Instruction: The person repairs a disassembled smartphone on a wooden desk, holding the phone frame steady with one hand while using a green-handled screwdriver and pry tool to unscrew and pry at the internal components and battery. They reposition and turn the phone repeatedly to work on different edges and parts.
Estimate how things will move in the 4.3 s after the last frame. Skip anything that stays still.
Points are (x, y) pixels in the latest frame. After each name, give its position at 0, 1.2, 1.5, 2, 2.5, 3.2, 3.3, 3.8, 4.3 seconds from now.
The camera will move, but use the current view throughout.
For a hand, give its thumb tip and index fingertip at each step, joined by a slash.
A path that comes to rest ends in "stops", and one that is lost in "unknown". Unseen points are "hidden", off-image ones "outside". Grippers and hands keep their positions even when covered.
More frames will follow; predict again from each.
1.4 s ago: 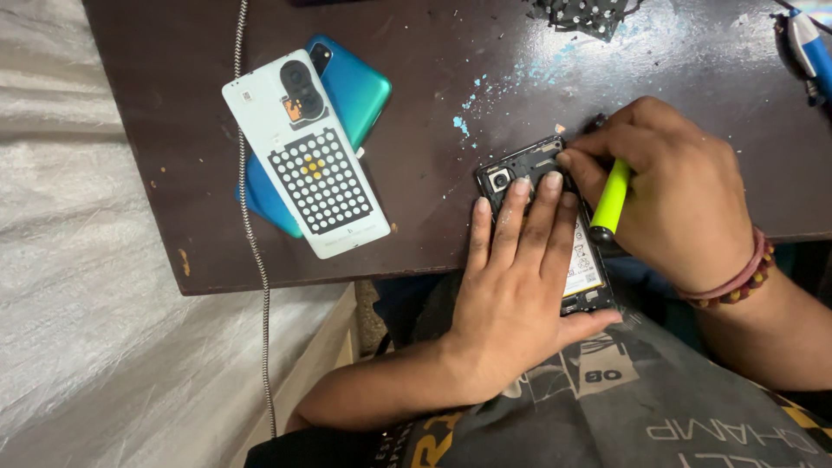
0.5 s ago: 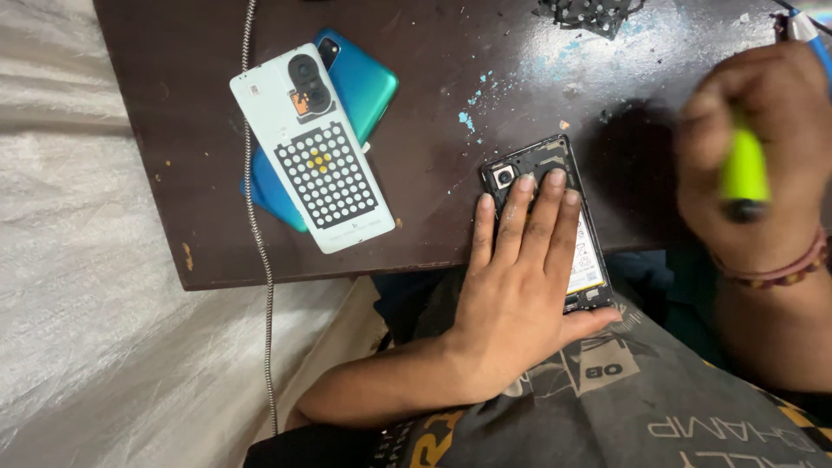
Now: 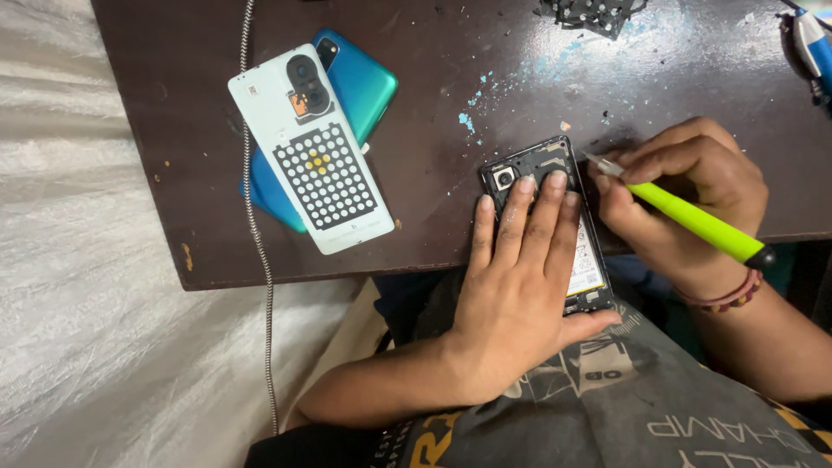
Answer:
lime-green-handled blade pry tool: (680, 211) (635, 219) (647, 214) (636, 223) (636, 207) (613, 194) (608, 187) (620, 166) (743, 152)
right hand: (601, 177)/(635, 172) (583, 191)/(601, 189) (589, 188)/(608, 187) (581, 199)/(599, 192) (588, 182)/(599, 181) (576, 154)/(584, 146) (579, 157)/(588, 147) (584, 169)/(593, 149) (633, 144)/(640, 137)

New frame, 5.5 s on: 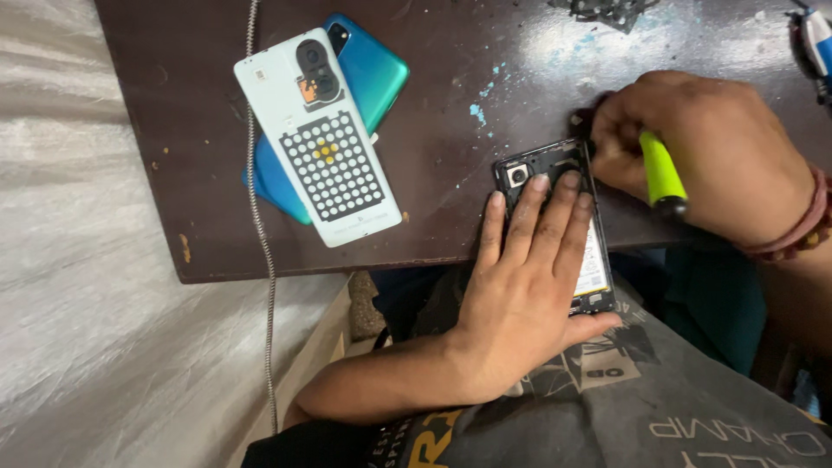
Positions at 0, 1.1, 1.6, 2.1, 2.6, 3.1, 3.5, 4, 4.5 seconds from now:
opened black smartphone with exposed battery: (555, 235) (557, 236) (558, 237) (555, 238) (551, 228) (549, 225) (547, 223) stops
lime-green-handled blade pry tool: (657, 159) (703, 180) (621, 201) (607, 204) (789, 155) (719, 203) (705, 198) (695, 192) (687, 182)
left hand: (614, 321)/(578, 199) (619, 324)/(580, 199) (617, 323)/(581, 201) (614, 325)/(580, 197) (598, 330)/(584, 197) (613, 285)/(586, 205) (596, 261)/(590, 189) (588, 254)/(587, 189) (586, 254)/(585, 189)
right hand: (607, 160)/(614, 137) (634, 144)/(639, 126) (612, 158)/(598, 129) (615, 149)/(612, 130) (726, 127)/(731, 111) (640, 179)/(667, 168) (624, 170)/(658, 165) (616, 170)/(646, 162) (611, 167)/(633, 158)

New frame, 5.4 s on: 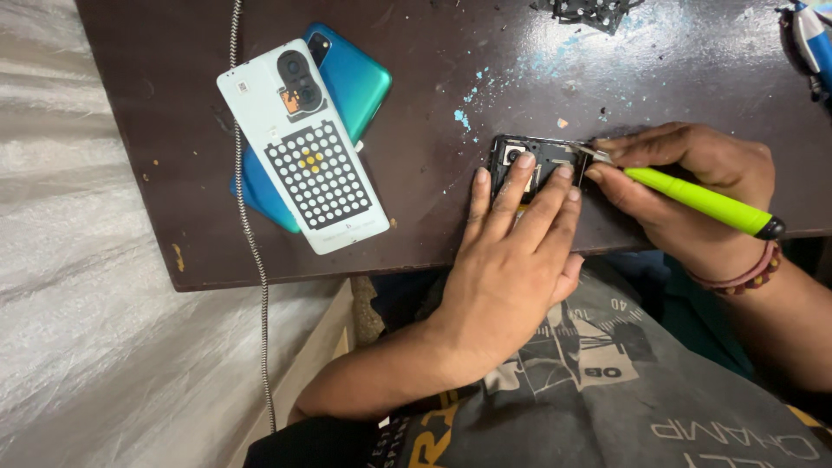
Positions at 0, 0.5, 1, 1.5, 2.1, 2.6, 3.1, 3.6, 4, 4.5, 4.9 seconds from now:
opened black smartphone with exposed battery: (528, 226) (524, 226) (525, 225) (525, 225) (524, 225) (524, 224) (524, 223) (524, 224) (529, 211) (537, 211) (540, 180)
lime-green-handled blade pry tool: (676, 189) (660, 181) (686, 186) (662, 181) (691, 183) (659, 181) (685, 185) (722, 169) (759, 211) (724, 244) (733, 253)
left hand: (576, 259)/(572, 193) (573, 263)/(567, 196) (577, 260)/(573, 192) (574, 259)/(571, 191) (573, 261)/(570, 192) (570, 258)/(570, 193) (573, 258)/(571, 190) (570, 261)/(571, 192) (580, 245)/(574, 178) (519, 321)/(529, 230) (560, 291)/(545, 207)
right hand: (596, 166)/(622, 159) (585, 164)/(608, 157) (602, 166)/(629, 158) (586, 168)/(605, 158) (604, 156)/(630, 152) (582, 165)/(605, 155) (602, 160)/(629, 157) (632, 141)/(655, 133) (683, 174)/(713, 165) (649, 227)/(674, 216) (665, 233)/(691, 227)

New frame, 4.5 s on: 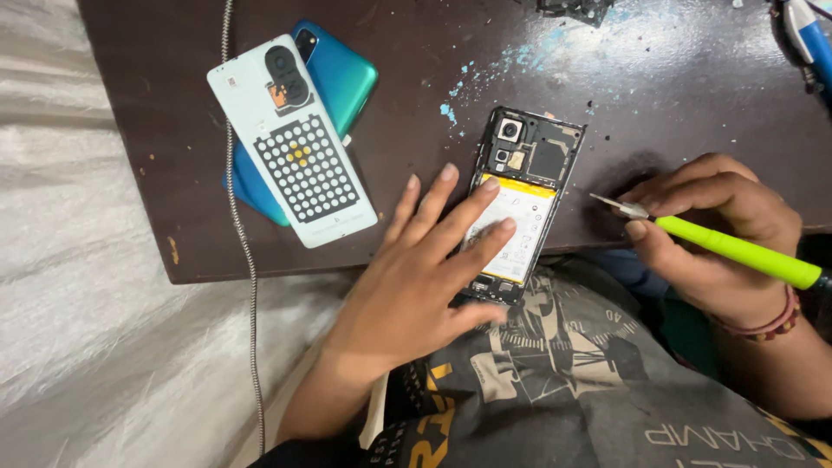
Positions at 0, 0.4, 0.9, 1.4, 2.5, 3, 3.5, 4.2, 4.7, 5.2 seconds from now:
opened black smartphone with exposed battery: (519, 205) (523, 174) (528, 148) (508, 164) (536, 183) (567, 179) stops
lime-green-handled blade pry tool: (712, 241) (720, 249) (712, 278) (720, 228) (773, 221) (771, 225) (760, 243) (731, 238) (726, 215) (742, 226)
left hand: (502, 318)/(510, 225) (544, 288)/(527, 201) (546, 270)/(539, 185) (563, 252)/(533, 203) (596, 232)/(558, 150) (626, 218)/(622, 139) (626, 220)/(635, 144) (620, 221)/(633, 153) stops
right hand: (636, 223)/(662, 212) (651, 229)/(678, 222) (644, 253)/(668, 243) (644, 206)/(669, 198) (704, 194)/(747, 187) (711, 195)/(747, 195) (694, 209)/(739, 221) (674, 197)/(720, 211) (672, 181)/(705, 186) (681, 187)/(716, 196)

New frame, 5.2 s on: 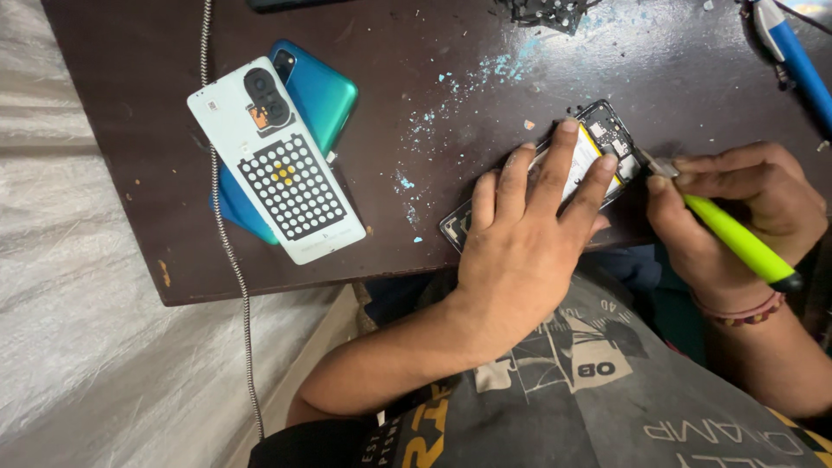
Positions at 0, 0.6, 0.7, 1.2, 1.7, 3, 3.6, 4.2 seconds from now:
lime-green-handled blade pry tool: (718, 221) (712, 226) (700, 218) (706, 223) (702, 218) (692, 189) (690, 187) (699, 197)
right hand: (658, 185)/(693, 192) (652, 190)/(685, 198) (648, 189)/(679, 195) (648, 192)/(679, 198) (650, 190)/(682, 192) (636, 162)/(666, 168) (635, 160)/(662, 167) (644, 166)/(670, 167)

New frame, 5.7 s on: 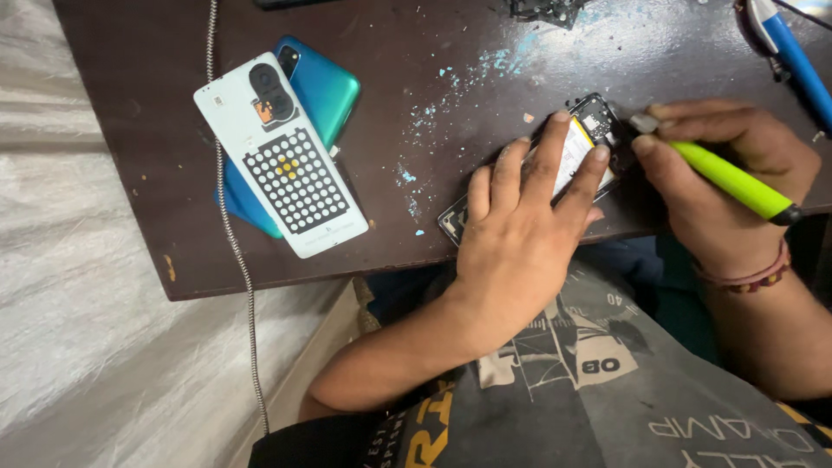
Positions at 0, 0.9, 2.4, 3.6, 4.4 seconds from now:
lime-green-handled blade pry tool: (709, 164) (626, 129) (767, 144) (599, 133) hidden
right hand: (646, 142)/(670, 136) (611, 113)/(624, 101) (695, 126)/(722, 126) (613, 123)/(616, 103) (742, 72)/(709, 73)

